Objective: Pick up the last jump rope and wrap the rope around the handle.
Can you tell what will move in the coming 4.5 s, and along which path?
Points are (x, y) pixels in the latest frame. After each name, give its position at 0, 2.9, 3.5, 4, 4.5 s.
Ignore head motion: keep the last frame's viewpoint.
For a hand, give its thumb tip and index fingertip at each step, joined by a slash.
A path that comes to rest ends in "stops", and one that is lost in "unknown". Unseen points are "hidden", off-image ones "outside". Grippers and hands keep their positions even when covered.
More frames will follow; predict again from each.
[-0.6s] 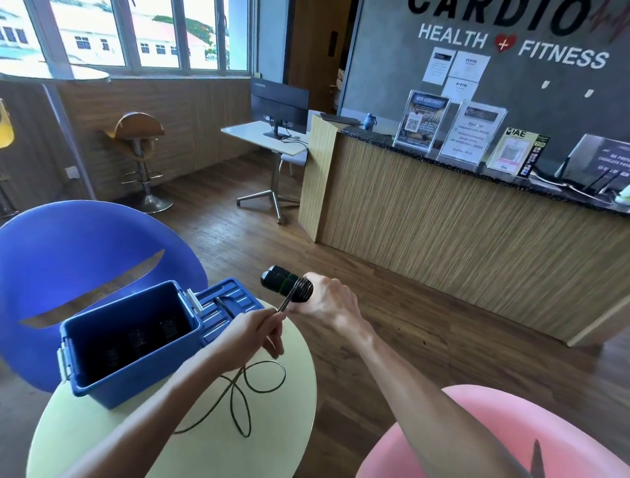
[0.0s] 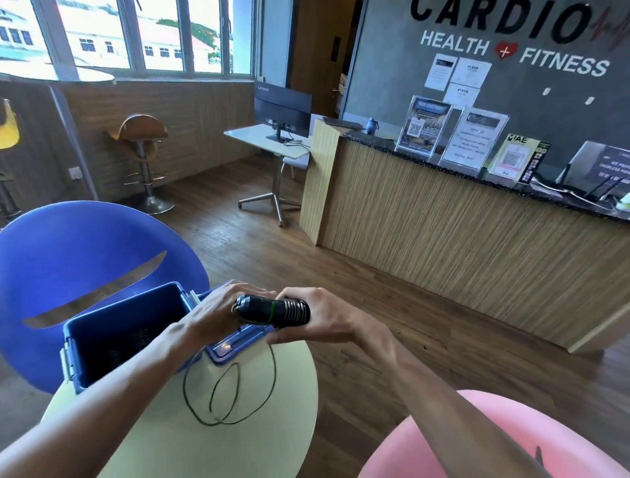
black jump rope: (278, 311) (288, 271) (274, 295) (266, 323) (278, 278)
left hand: (276, 309)/(270, 314) (268, 301)/(271, 319) (265, 305)/(273, 286) (254, 299)/(249, 303) (277, 290)/(270, 302)
right hand: (267, 338)/(277, 317) (281, 285)/(298, 270) (263, 319)/(271, 308) (256, 339)/(270, 333) (271, 291)/(277, 256)

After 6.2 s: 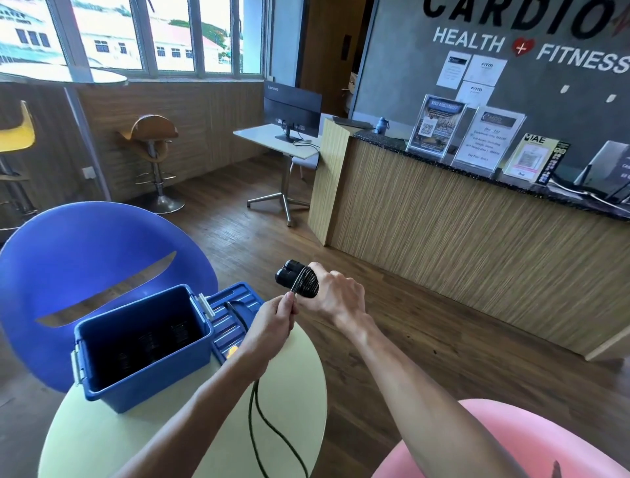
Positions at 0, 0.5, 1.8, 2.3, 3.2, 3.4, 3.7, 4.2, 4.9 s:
black jump rope: (293, 279) (287, 284) (263, 331) (278, 300) (283, 281) (292, 278) (293, 281) (285, 288) (272, 328)

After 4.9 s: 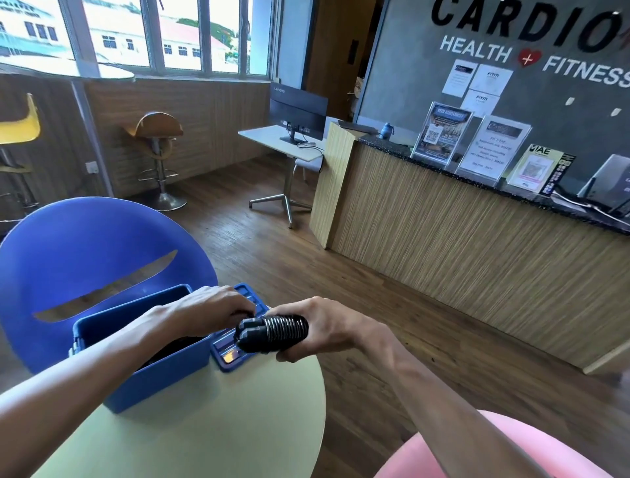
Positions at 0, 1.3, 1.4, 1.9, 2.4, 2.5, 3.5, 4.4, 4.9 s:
black jump rope: (276, 333) (280, 314) (280, 311) (282, 303) (291, 296) (293, 295) (296, 285) (294, 288) (294, 292)
left hand: (251, 314)/(245, 320) (265, 295)/(263, 302) (262, 293)/(263, 297) (259, 284)/(268, 292) (270, 276)/(272, 296) (276, 280)/(275, 298) (279, 295)/(274, 292) (283, 279)/(277, 280) (284, 277)/(278, 279)
right hand: (280, 357)/(261, 320) (289, 326)/(281, 291) (289, 322)/(283, 288) (288, 315)/(284, 278) (297, 306)/(296, 276) (294, 305)/(298, 276) (293, 297)/(303, 274) (292, 299)/(294, 275) (298, 300)/(299, 272)

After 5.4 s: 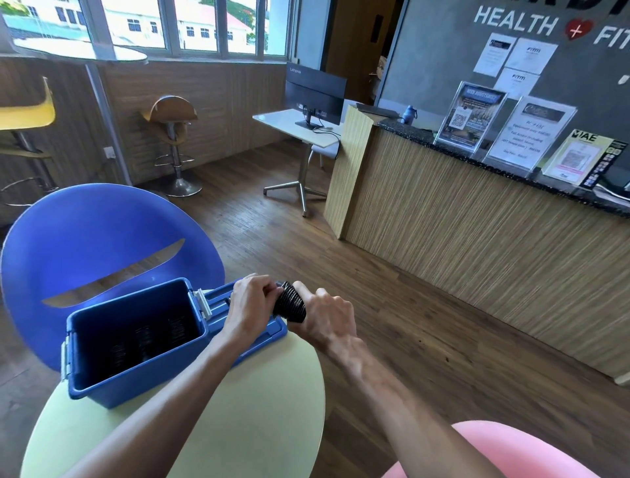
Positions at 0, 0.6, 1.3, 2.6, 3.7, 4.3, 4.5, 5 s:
black jump rope: (289, 303) (286, 305) (288, 301) (281, 297) (272, 308) (281, 302) (285, 303) (292, 303)
left hand: (278, 288)/(272, 298) (274, 295)/(269, 304) (281, 294)/(278, 293) (257, 276)/(262, 277) (258, 293)/(273, 287) (277, 295)/(285, 288) (281, 292)/(285, 289) (292, 314)/(283, 308)
right hand: (288, 311)/(294, 285) (286, 316)/(293, 288) (293, 309)/(293, 283) (278, 311)/(287, 275) (267, 322)/(279, 290) (270, 313)/(289, 290) (275, 312)/(295, 290) (293, 312)/(305, 300)

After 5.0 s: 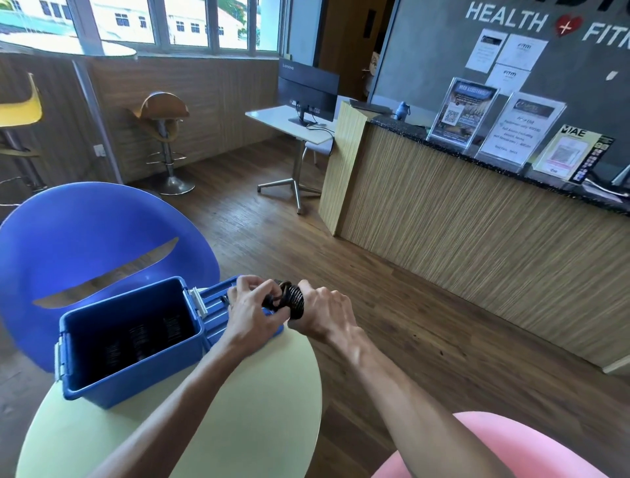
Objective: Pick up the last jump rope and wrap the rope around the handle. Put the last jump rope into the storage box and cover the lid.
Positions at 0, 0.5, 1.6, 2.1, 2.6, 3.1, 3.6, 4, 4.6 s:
black jump rope: (288, 300) (288, 300) (273, 318) (273, 327) (268, 316) (267, 318) (242, 312) (176, 321) (144, 318)
left hand: (288, 311)/(280, 305) (276, 335)/(276, 302) (265, 333)/(272, 306) (264, 355)/(269, 311) (254, 333)/(259, 312) (260, 329)/(259, 313) (220, 333)/(213, 286) (122, 347)/(107, 327) (99, 321)/(93, 309)
right hand: (290, 309)/(301, 296) (291, 312)/(299, 293) (280, 329)/(284, 310) (282, 343)/(281, 322) (267, 341)/(280, 303) (280, 324)/(278, 313) (247, 339)/(253, 303) (165, 341)/(192, 306) (124, 333)/(155, 303)

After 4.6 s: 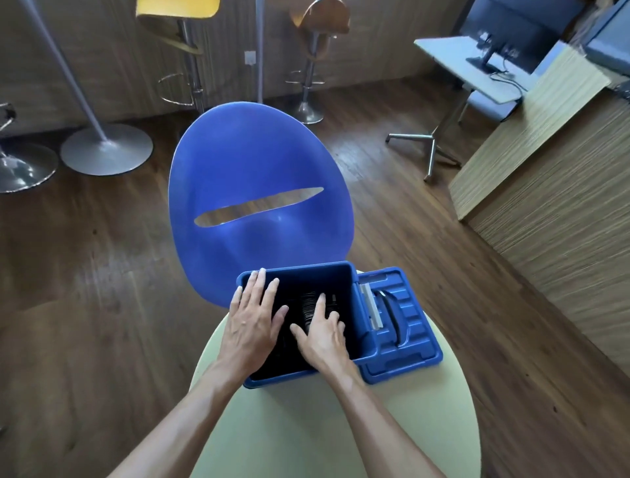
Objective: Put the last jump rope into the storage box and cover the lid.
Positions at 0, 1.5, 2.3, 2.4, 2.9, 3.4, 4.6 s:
blue storage box lid: (396, 323) (424, 330) (298, 321) (300, 319) (311, 318) stops
left hand: (282, 306)/(271, 283) (382, 316)/(359, 286) (281, 347)/(262, 320) (287, 353)/(264, 311) (292, 338)/(269, 314) (248, 313)/(222, 292) (276, 320)/(260, 294)
right hand: (296, 321)/(326, 292) (429, 315)/(434, 332) (306, 318)/(304, 311) (308, 316)/(307, 308) (298, 308)/(319, 271) (294, 307)/(304, 274) (332, 297)/(376, 276)

